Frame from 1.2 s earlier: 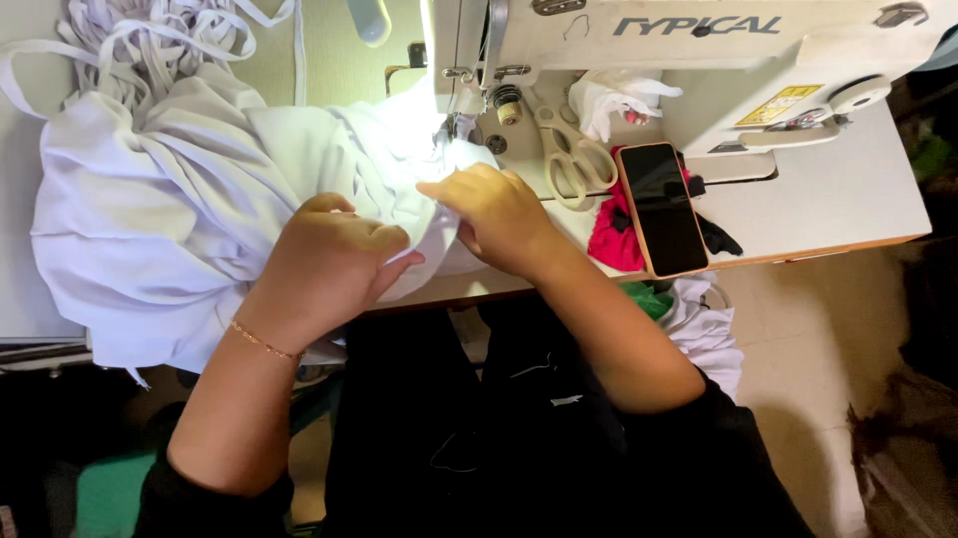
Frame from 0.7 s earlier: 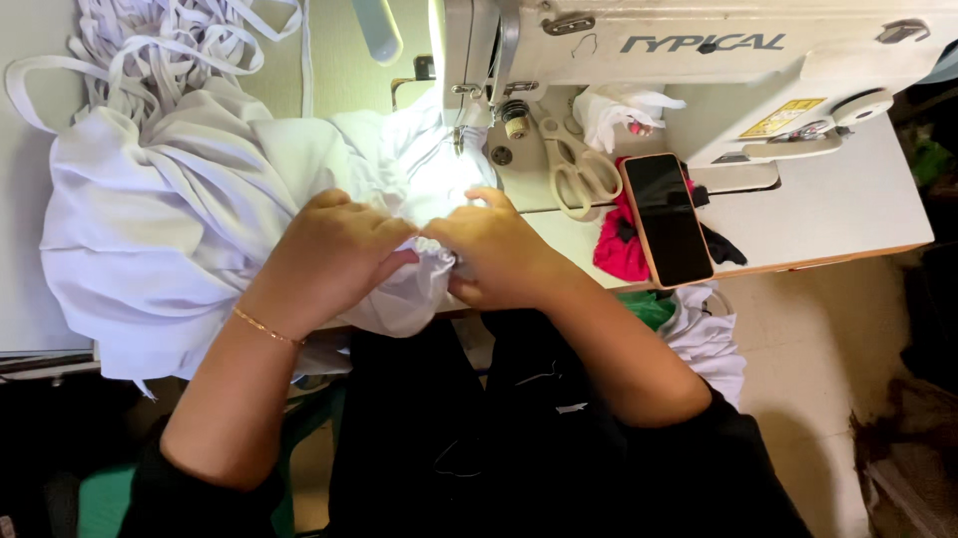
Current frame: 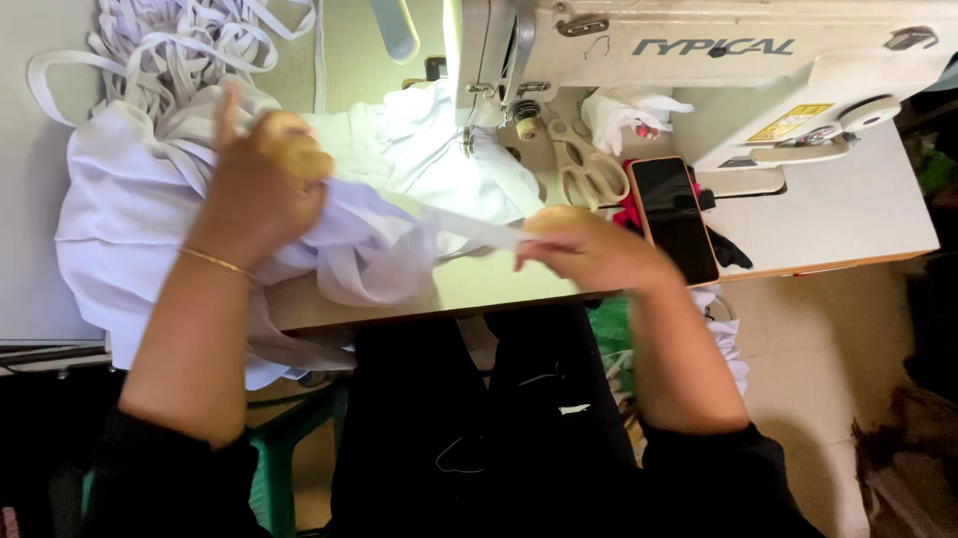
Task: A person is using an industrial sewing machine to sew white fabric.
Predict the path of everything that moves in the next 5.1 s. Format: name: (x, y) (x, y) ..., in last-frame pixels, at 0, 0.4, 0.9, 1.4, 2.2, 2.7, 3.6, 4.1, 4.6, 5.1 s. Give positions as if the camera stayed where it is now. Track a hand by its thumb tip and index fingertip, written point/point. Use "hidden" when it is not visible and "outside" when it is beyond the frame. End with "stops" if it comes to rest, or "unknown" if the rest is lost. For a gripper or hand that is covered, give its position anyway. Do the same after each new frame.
white fabric garment: (341, 202) (355, 209) (303, 183) (333, 206) stops
left hand: (316, 178)/(322, 185) (315, 197)/(336, 182) (207, 113)/(220, 132) (434, 245)/(436, 239) (492, 286)/(488, 295) (492, 306)/(476, 273) (470, 287)/(478, 241) (468, 284)/(486, 240) (469, 289)/(473, 229) (466, 290)/(485, 251)
right hand: (524, 249)/(519, 269) (469, 213)/(490, 202) (458, 319)/(468, 313) (486, 300)/(499, 284) (485, 265)/(495, 268) (504, 277)/(507, 274) (505, 274)/(494, 252) (489, 287)/(483, 286) (486, 286)/(476, 261) (492, 290)/(485, 264)

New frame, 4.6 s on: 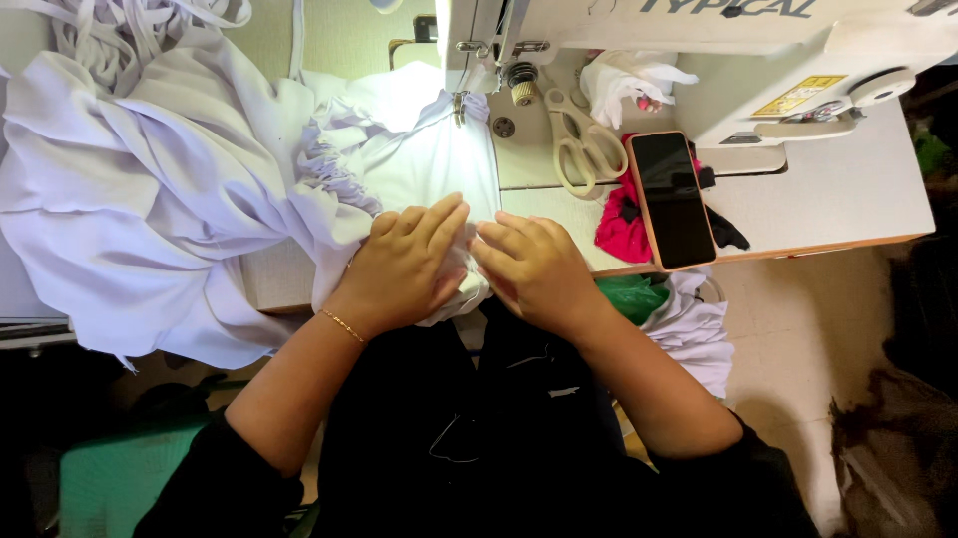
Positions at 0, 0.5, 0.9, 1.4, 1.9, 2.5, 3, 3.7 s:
white fabric garment: (322, 187) (323, 183) (321, 175) (310, 152) (297, 144) (287, 143) (297, 156) (316, 160)
left hand: (460, 271)/(465, 208) (457, 272)/(478, 232) (457, 265)/(483, 218) (448, 210)/(467, 169) (437, 185)/(433, 163) (390, 193)/(391, 207) (418, 213)/(417, 225) (477, 266)/(475, 277)
right hand: (478, 268)/(468, 242) (484, 273)/(477, 245) (486, 267)/(478, 238) (480, 214)/(469, 191) (482, 177)/(466, 151) (476, 233)/(474, 233) (498, 261)/(505, 265) (504, 245)/(507, 216)

